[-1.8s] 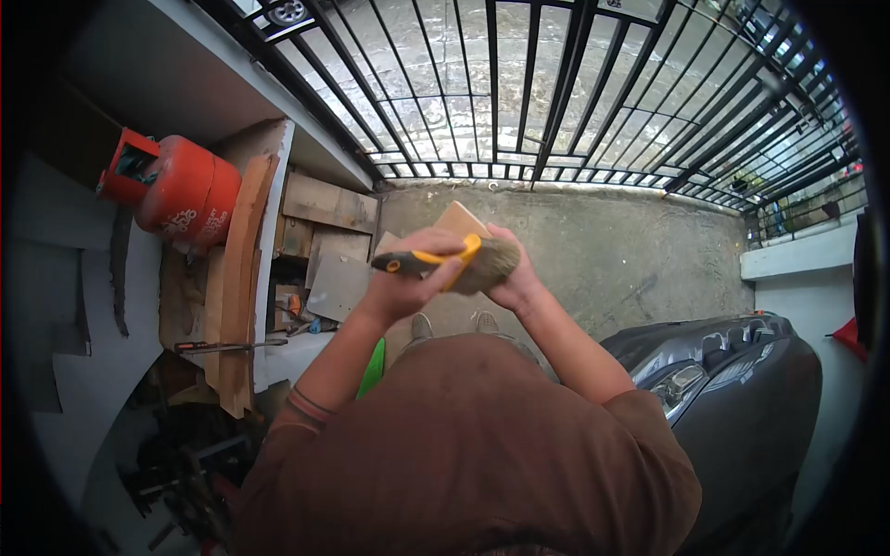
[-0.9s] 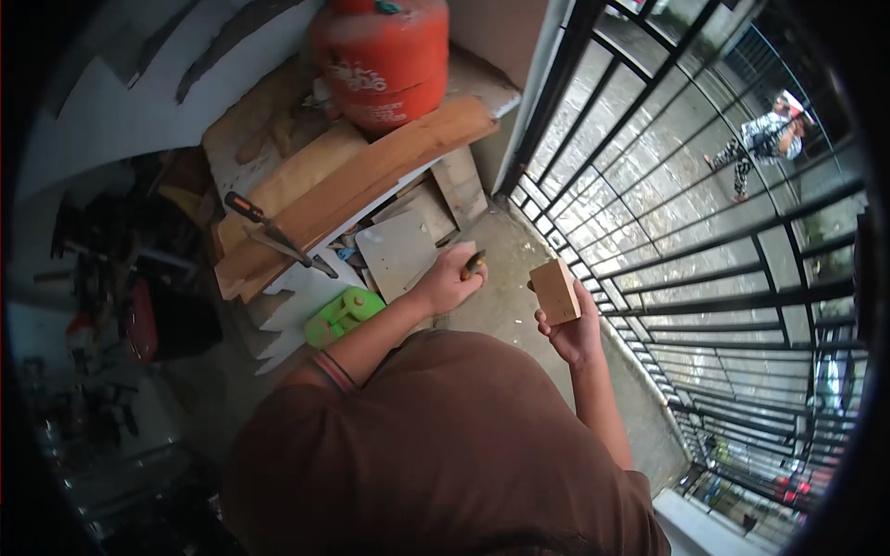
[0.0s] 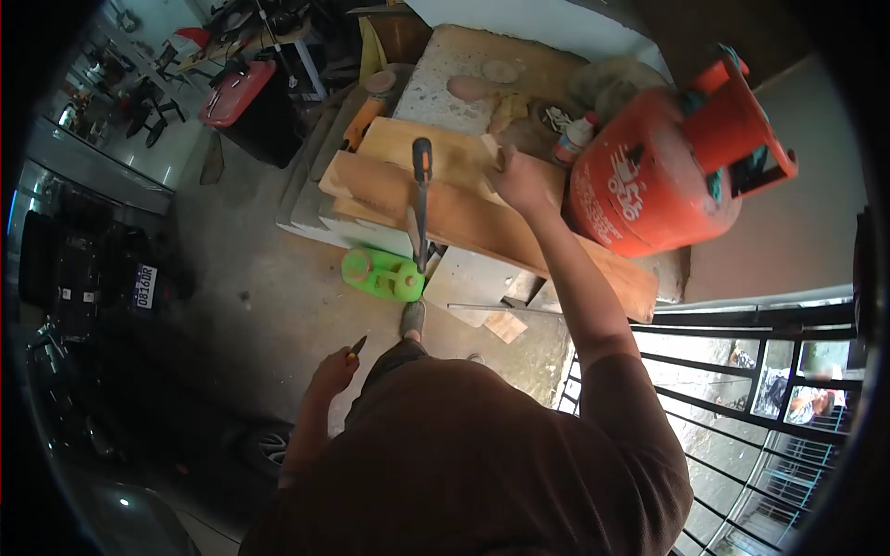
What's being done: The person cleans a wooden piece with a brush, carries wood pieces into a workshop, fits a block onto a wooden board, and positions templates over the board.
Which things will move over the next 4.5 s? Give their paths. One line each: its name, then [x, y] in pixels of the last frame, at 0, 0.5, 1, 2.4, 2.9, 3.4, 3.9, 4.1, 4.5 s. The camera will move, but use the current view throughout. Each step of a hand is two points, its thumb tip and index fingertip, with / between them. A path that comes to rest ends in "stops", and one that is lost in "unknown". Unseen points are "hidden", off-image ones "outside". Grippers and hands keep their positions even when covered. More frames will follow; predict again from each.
yellow and black paintbrush: [355, 352] [321, 294] [329, 299] [316, 308] [540, 507] [481, 500] [326, 366] [162, 430] [120, 383]
small wooden block: [492, 153] [476, 170] [480, 173] [484, 172] [473, 172] stops
left hand: [355, 359]/[350, 357] [322, 305]/[319, 311] [331, 314]/[331, 315] [327, 319]/[322, 314] [521, 462]/[530, 454] [497, 458]/[486, 446] [361, 349]/[369, 336] [295, 347]/[298, 337] [231, 282]/[234, 280]
right hand: [486, 172]/[502, 159] [472, 169]/[488, 164] [468, 157]/[481, 161] [477, 180]/[501, 161] [523, 369]/[527, 363] [468, 485]/[470, 455] [342, 349]/[367, 329] [192, 412]/[203, 397] [153, 367]/[157, 354]

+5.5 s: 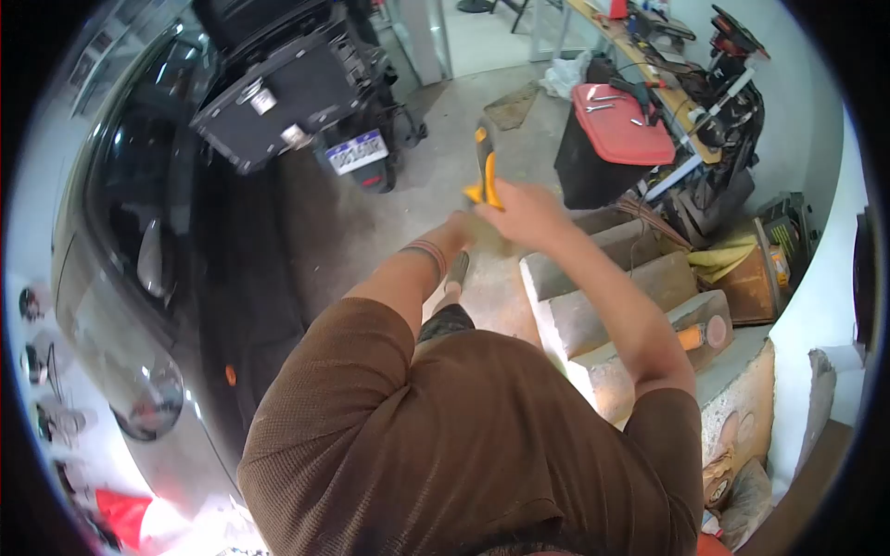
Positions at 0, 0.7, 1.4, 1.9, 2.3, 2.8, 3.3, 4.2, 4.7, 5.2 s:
yellow and black paintbrush: [487, 188] [621, 204] [607, 120] [616, 107] [620, 118] stops
left hand: [491, 210]/[489, 216] [521, 182]/[530, 181] [616, 117]/[616, 123] [625, 113]/[623, 119] [634, 175]/[632, 182] [697, 517]/[699, 523] [678, 525]/[676, 529] [677, 523]/[681, 521] [682, 535]/[688, 533] [680, 554]/[692, 548]
right hand: [431, 223]/[429, 207] [614, 199]/[620, 218] [572, 241]/[575, 244] [439, 251]/[438, 253] [425, 291]/[426, 293] [458, 426]/[458, 428] [607, 524]/[608, 535] [623, 521]/[623, 517] stops

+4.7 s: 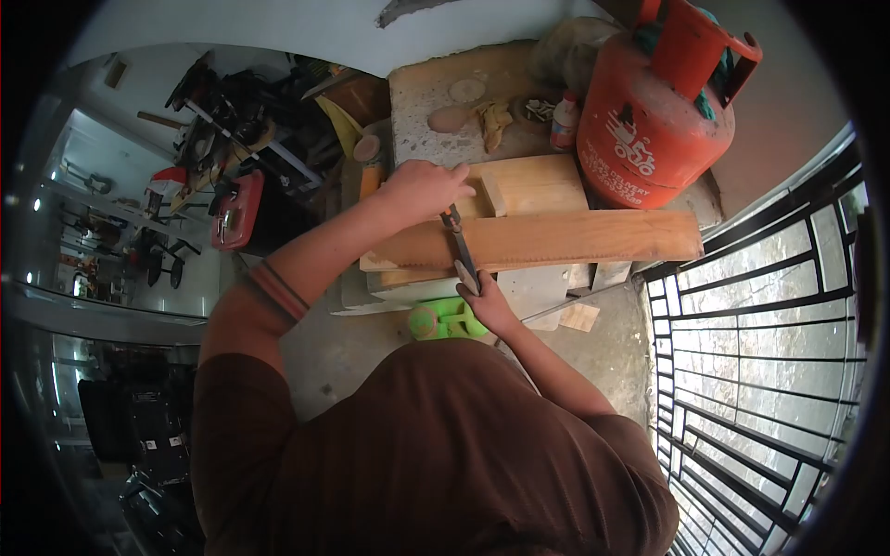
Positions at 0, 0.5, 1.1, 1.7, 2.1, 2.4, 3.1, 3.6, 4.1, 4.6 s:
metal bar clamp: [460, 246] [462, 251] [461, 252] [459, 256] [455, 278] [444, 334] [249, 359] [288, 283] [340, 205] [386, 166]
left hand: [448, 202]/[453, 188] [461, 201]/[456, 179] [459, 214]/[439, 199] [444, 181]/[431, 176] [438, 215]/[426, 204] [401, 270]/[390, 257] [235, 333]/[229, 325] [296, 247]/[294, 237] [348, 242]/[354, 234] [385, 188]/[388, 171]
right hand: [458, 285]/[471, 282] [462, 283]/[475, 282] [459, 291]/[474, 288] [454, 299]/[461, 284] [464, 321]/[467, 311] [454, 359]/[466, 332] [242, 340]/[247, 339] [284, 284]/[293, 286] [322, 214]/[328, 221] [323, 284]/[334, 282]

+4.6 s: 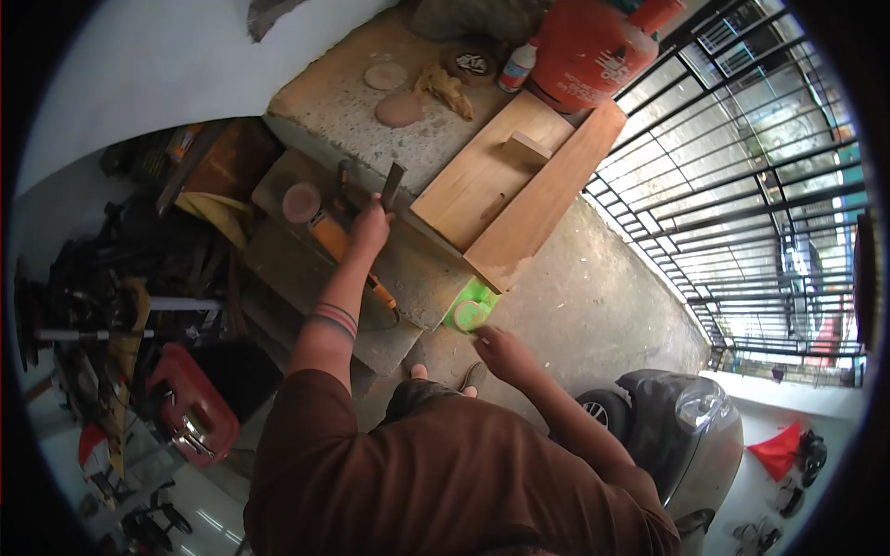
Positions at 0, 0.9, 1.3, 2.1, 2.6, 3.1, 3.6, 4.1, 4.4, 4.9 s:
small wooden block: [527, 150] [527, 150] [527, 150] [527, 150] [520, 151] [563, 202] [578, 304] [572, 300] [570, 287] [494, 224]
long narrow wooden plank: [551, 195] [551, 195] [557, 174] [554, 225] [354, 145] [314, 125] [327, 125] [327, 119] [326, 116] [317, 121]
left hand: [393, 216]/[377, 198] [395, 249]/[380, 237] [552, 238]/[531, 188] [579, 281]/[562, 227] [385, 309]/[326, 270] [313, 193]/[284, 172] [321, 183]/[295, 160] [322, 162]/[296, 137] [319, 166]/[293, 132] [506, 209]/[487, 201]
right hand: [475, 343]/[474, 333] [559, 311]/[557, 308] [582, 181]/[571, 184] [621, 211]/[600, 215] [518, 168]/[517, 131] [579, 193]/[573, 184] [596, 288]/[586, 280] [594, 276]/[580, 275] [588, 259]/[574, 264] [539, 199]/[519, 194]

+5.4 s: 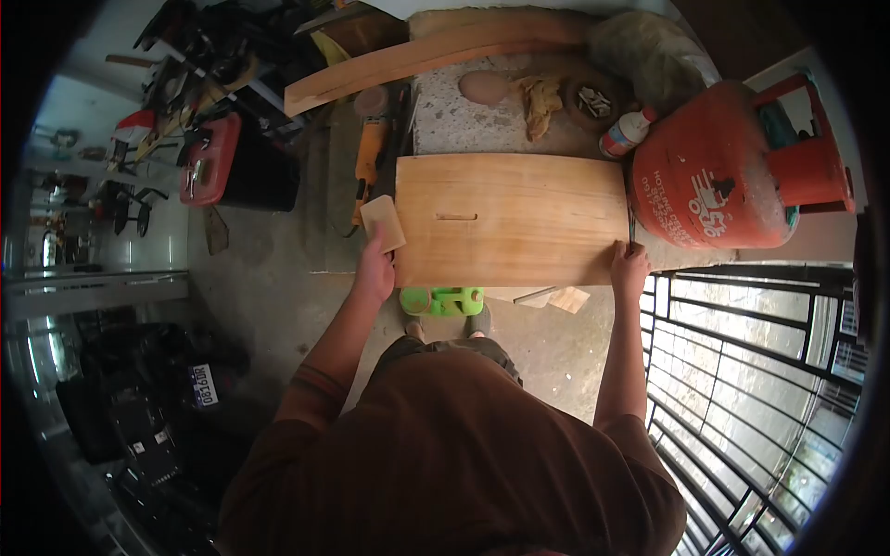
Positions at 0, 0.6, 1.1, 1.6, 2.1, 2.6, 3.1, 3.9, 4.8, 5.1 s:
small wooden block: [382, 222] [268, 295] [211, 333] [146, 327] [106, 286] [92, 250] [88, 244] [68, 256] [68, 268] [68, 265]
wide wooden board with slot: [512, 220] [431, 252] [197, 290] [180, 264] [131, 236] [115, 211] [105, 210] [63, 242] [72, 252] [74, 252]
left hand: [381, 225]/[392, 221] [264, 297]/[278, 278] [206, 334]/[217, 328] [140, 328]/[145, 317] [103, 292]/[106, 282] [89, 255]/[92, 249] [86, 248]/[86, 245] [65, 260]/[66, 254] stops
right hand: [618, 243]/[630, 246] [598, 268]/[582, 255] [172, 316]/[189, 292] [159, 267]/[167, 257] [117, 233]/[121, 228] [103, 212]/[106, 207] [96, 209]/[100, 205] [59, 226]/[61, 228] [72, 227]/[74, 229] [74, 229]/[76, 230]

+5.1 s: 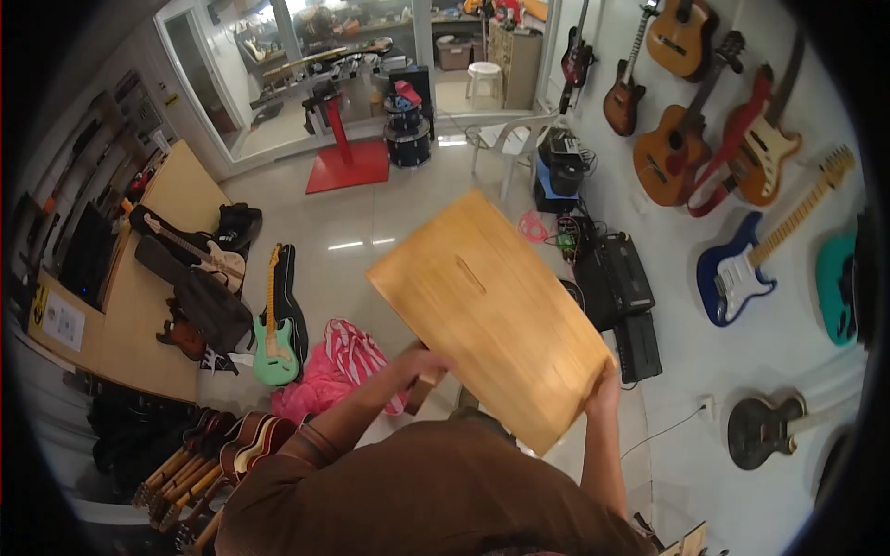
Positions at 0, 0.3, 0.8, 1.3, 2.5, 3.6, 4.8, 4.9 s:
small wooden block: [419, 393] [394, 222] [423, 81] [442, 35] [442, 24] [420, 28] [403, 28] [403, 29]
wide wooden board with slot: [491, 317] [444, 169] [464, 74] [473, 31] [454, 26] [418, 30] [393, 26] [391, 26]
white plastic stool: [484, 74] [484, 74] [484, 74] [484, 74] [484, 74] [466, 65] [432, 53] [433, 58]
left hand: [454, 358]/[461, 349] [408, 193]/[414, 196] [436, 69]/[440, 74] [451, 27]/[455, 30] [448, 21]/[447, 25] [420, 28]/[419, 31] [399, 26]/[397, 29] [398, 26]/[396, 29]
right hand: [608, 358]/[596, 349] [552, 176]/[545, 180] [535, 89]/[526, 95] [506, 36]/[503, 42] [475, 32]/[471, 37] [460, 64]/[464, 66] [431, 51]/[428, 52] [434, 56]/[431, 57]

